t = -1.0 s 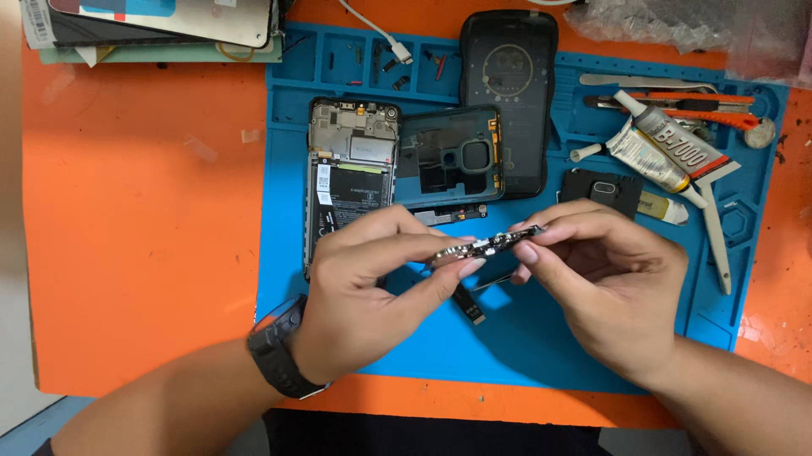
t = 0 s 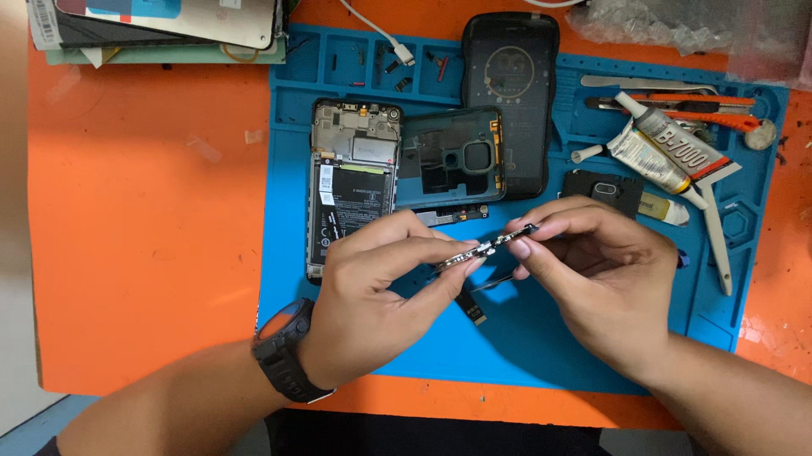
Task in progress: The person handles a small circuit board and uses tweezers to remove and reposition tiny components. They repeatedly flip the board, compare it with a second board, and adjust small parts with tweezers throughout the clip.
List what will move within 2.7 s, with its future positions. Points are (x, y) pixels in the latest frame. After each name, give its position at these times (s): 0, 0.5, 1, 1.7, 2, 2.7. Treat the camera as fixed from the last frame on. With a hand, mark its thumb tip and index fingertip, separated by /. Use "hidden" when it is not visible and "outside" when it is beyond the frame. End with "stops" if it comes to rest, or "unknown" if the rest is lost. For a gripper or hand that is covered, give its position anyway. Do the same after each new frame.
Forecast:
small phone circuit board: (485, 247) (482, 243) (478, 242) (466, 242) (469, 250) (479, 283)
left hand: (474, 267)/(475, 240) (475, 262)/(473, 246) (475, 260)/(470, 256) (464, 263)/(437, 273) (463, 273)/(463, 263) (462, 281)/(466, 260)
right hand: (517, 247)/(524, 240) (516, 244)/(530, 237) (520, 236)/(536, 205) (535, 227)/(549, 226) (525, 238)/(534, 233) (514, 275)/(519, 242)

